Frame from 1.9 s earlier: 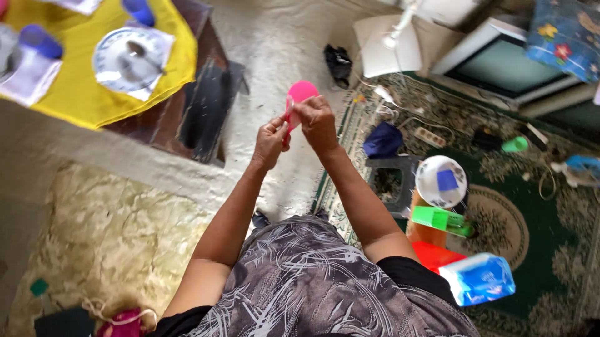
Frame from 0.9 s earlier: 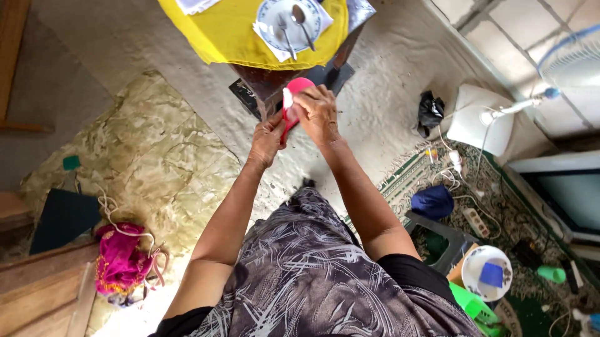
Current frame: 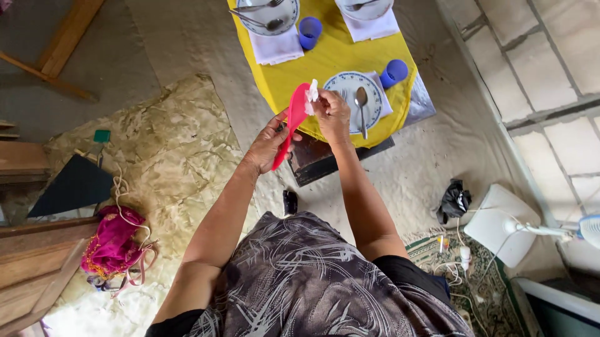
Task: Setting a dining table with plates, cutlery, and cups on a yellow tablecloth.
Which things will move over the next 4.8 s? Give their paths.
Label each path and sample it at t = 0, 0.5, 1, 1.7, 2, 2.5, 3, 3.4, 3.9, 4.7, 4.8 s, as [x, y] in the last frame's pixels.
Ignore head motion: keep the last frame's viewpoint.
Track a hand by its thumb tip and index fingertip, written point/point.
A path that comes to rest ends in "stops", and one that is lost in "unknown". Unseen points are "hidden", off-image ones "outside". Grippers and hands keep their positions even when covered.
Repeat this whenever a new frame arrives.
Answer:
pink plastic rice paddle: [294, 116] [295, 90] [313, 75] [279, 55] [280, 62] [301, 38] outside outside outside outside outside
crumpled white tissue: [312, 96] [321, 62] [326, 66] [286, 46] [290, 32] [319, 11] outside outside outside outside outside
left hand: [289, 127]/[291, 112] [294, 110]/[291, 93] [310, 97]/[307, 85] [274, 75]/[274, 62] [274, 81]/[273, 64] [289, 56]/[292, 40] [314, 3]/outside outside outside outside outside
right hand: [313, 102]/[316, 92] [323, 64]/[324, 54] [331, 72]/[327, 58] [298, 55]/[294, 33] [298, 43]/[293, 24] [326, 17]/[324, 6] outside outside outside outside outside

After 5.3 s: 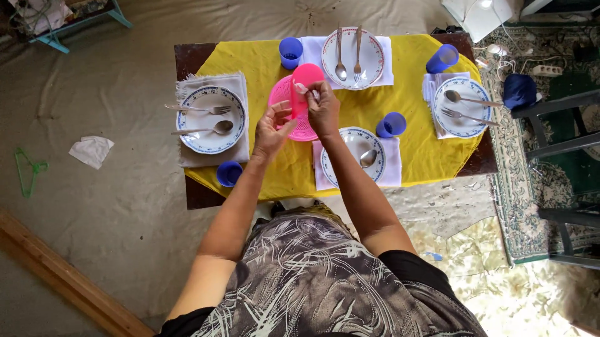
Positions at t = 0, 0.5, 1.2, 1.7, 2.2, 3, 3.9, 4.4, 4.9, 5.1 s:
pink plastic rice paddle: [302, 92] [302, 94] [290, 89] [264, 91] [281, 67] [322, 95] [318, 90] [326, 97] [318, 107] [319, 105]
crumpled white tissue: [302, 89] [291, 95] [307, 114] [296, 122] [303, 114] [331, 90] [321, 123] hidden hidden hidden
left hand: [296, 121]/[290, 103] [284, 85]/[292, 95] [265, 84]/[267, 88] [240, 86]/[243, 88] [281, 82]/[273, 72] [304, 115]/[310, 102] [303, 109]/[306, 102] [303, 117]/[303, 114] [296, 115]/[298, 111] [296, 115]/[298, 111]
right hand: [309, 89]/[312, 88] [299, 96]/[301, 89] [305, 117]/[306, 111] [294, 128]/[293, 127] [297, 121]/[294, 126] [336, 90]/[333, 87] [325, 121]/[320, 116] [319, 113]/[317, 120] [318, 124]/[324, 128] [318, 123]/[324, 128]

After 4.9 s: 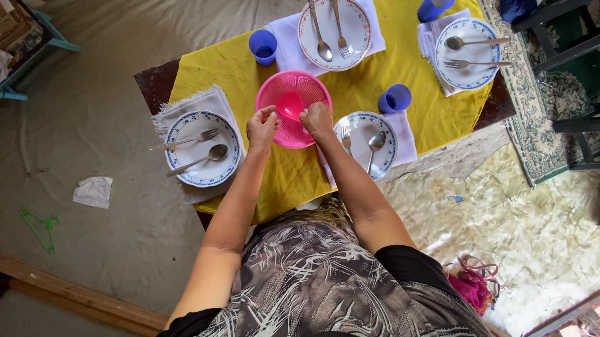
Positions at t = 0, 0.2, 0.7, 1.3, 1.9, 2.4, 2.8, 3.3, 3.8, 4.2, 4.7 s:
pink plastic rice paddle: [293, 109] [294, 106] [296, 125] [296, 125] [296, 125] [296, 125] hidden hidden hidden hidden hidden
crumpled white tissue: hidden hidden [312, 120] [374, 142] [454, 176] [490, 200] [515, 198] [530, 190] [558, 161] [584, 141] outside
left hand: [274, 113]/[276, 107] [275, 113]/[276, 108] [280, 111]/[280, 105] [346, 126]/[349, 123] [423, 153]/[427, 148] [459, 168]/[462, 164] [490, 162]/[493, 159] [510, 150]/[513, 148] [526, 127]/[529, 124] [547, 107]/[550, 105] [592, 59]/[594, 56]
right hand: [301, 113]/[308, 116] [300, 112]/[309, 116] [314, 108]/[316, 109] [379, 141]/[385, 132] [460, 176]/[465, 167] [497, 202]/[503, 195] [524, 200]/[529, 194] [539, 192]/[545, 187] [569, 166]/[572, 158] outside/[597, 137] outside

